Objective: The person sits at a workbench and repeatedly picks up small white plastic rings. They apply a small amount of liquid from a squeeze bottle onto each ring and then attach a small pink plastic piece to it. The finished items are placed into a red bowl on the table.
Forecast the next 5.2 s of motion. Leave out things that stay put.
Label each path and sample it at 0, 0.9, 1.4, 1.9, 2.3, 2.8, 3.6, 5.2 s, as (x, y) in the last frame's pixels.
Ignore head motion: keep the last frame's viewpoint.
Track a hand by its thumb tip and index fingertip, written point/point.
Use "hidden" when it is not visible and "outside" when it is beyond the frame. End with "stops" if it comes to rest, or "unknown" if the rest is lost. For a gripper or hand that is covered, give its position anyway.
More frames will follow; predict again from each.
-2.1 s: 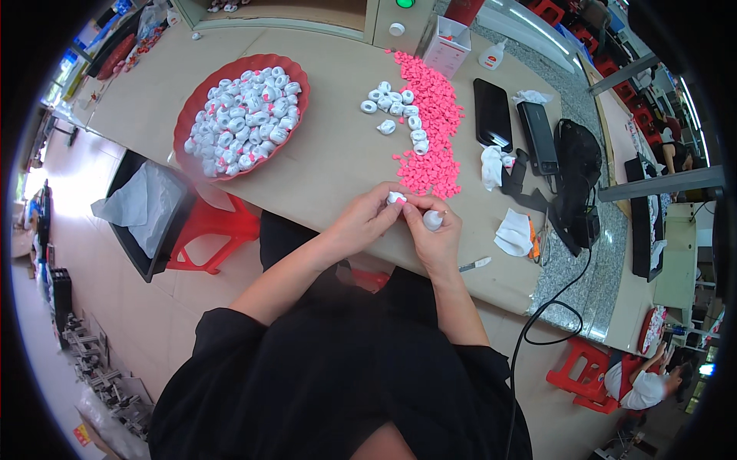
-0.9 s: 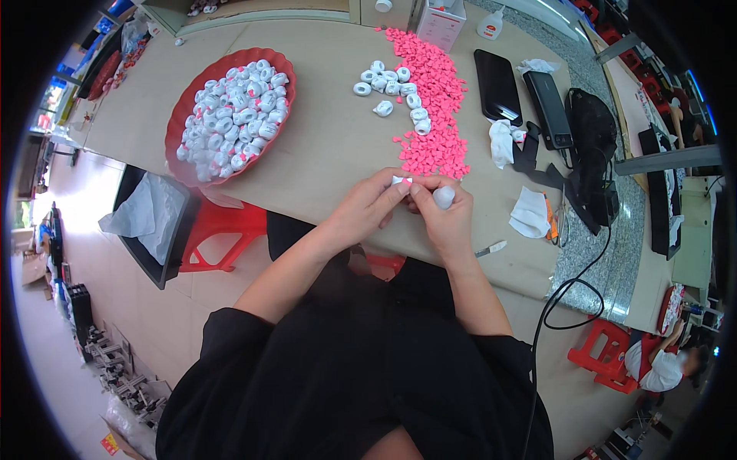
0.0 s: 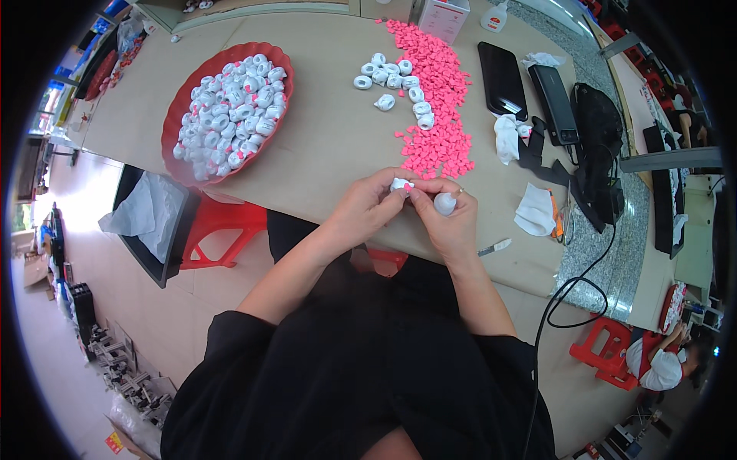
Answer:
translucent squeeze bottle: (444, 204) (449, 205) (453, 186) (455, 189) (442, 205) (452, 195) (482, 175) hidden
white ring with pink piece: (402, 184) (403, 186) (405, 187) (404, 184) (399, 182) (355, 153) hidden hidden
white plastic ring: (385, 102) (385, 102) (385, 102) (385, 102) (385, 102) (385, 102) (386, 152) (396, 178)
left hand: (403, 190)/(416, 182) (405, 189)/(413, 172) (404, 190)/(409, 184) (404, 191)/(410, 180) (399, 189)/(404, 176) (354, 160)/(352, 143) (395, 160)/(397, 140) (402, 188)/(399, 167)
right hand: (412, 192)/(412, 186) (415, 195)/(416, 187) (420, 188)/(417, 190) (419, 188)/(417, 183) (412, 193)/(413, 180) (419, 191)/(425, 176) (481, 175)/(487, 157) unknown

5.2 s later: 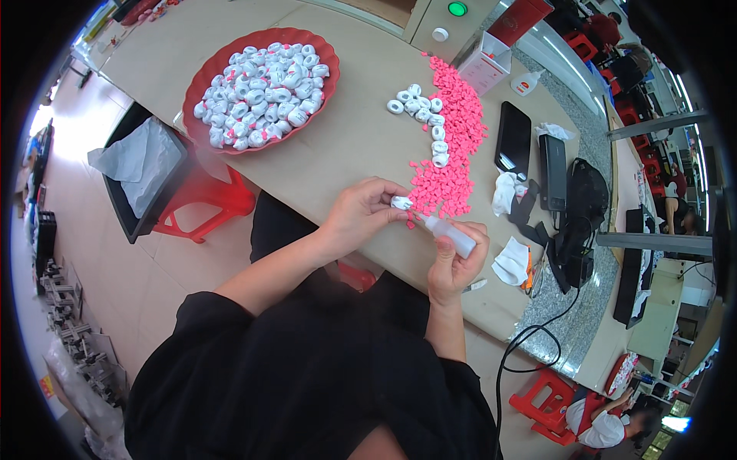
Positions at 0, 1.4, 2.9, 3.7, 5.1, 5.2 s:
translucent squeeze bottle: hidden (448, 240) (456, 223) (443, 225) (431, 229) (429, 230)
left hand: (403, 213)/(406, 193) (403, 211)/(404, 195) (402, 213)/(409, 194) (399, 216)/(417, 207) (400, 205)/(414, 194) (400, 204)/(413, 193)

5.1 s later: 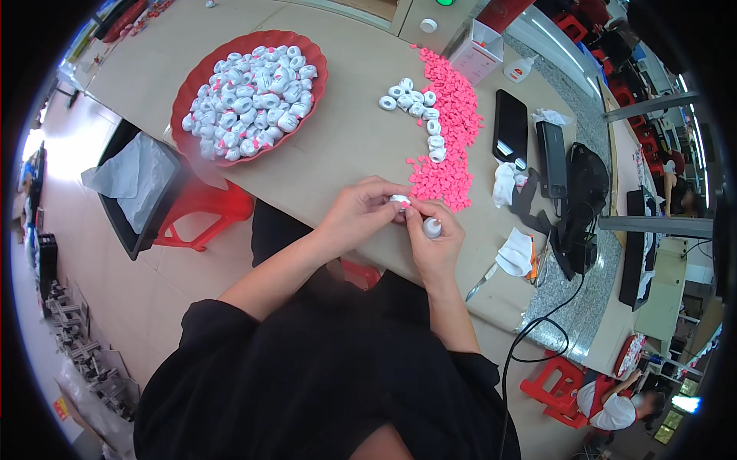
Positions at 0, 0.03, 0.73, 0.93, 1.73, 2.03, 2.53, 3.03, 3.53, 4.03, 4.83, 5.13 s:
translucent squeeze bottle: (432, 227) (431, 228) (423, 234) (479, 252) (503, 240) (505, 230) (478, 218) (456, 236) stops
white plastic ring: (400, 200) (399, 200) (399, 201) (360, 166) hidden hidden hidden hidden hidden hidden hidden hidden
white plastic ring: (438, 154) (438, 154) (438, 154) (438, 154) (440, 154) (430, 147) (398, 200) stops
small pink plastic piece: (403, 206) (403, 206) (403, 207) (366, 172) hidden hidden hidden hidden hidden hidden hidden hidden
left hand: (399, 204)/(412, 192) (399, 204)/(412, 192) (401, 205)/(412, 193) (359, 173)/(363, 154) (439, 162)/(441, 148) (432, 157)/(432, 143) (403, 210)/(407, 192) stops
right hand: (410, 211)/(410, 202) (410, 211)/(410, 202) (407, 213)/(411, 202) (451, 235)/(460, 224) (511, 233)/(508, 221) (516, 225)/(510, 212) (469, 217)/(481, 205) (441, 235)/(460, 224) (439, 235)/(458, 225) stops

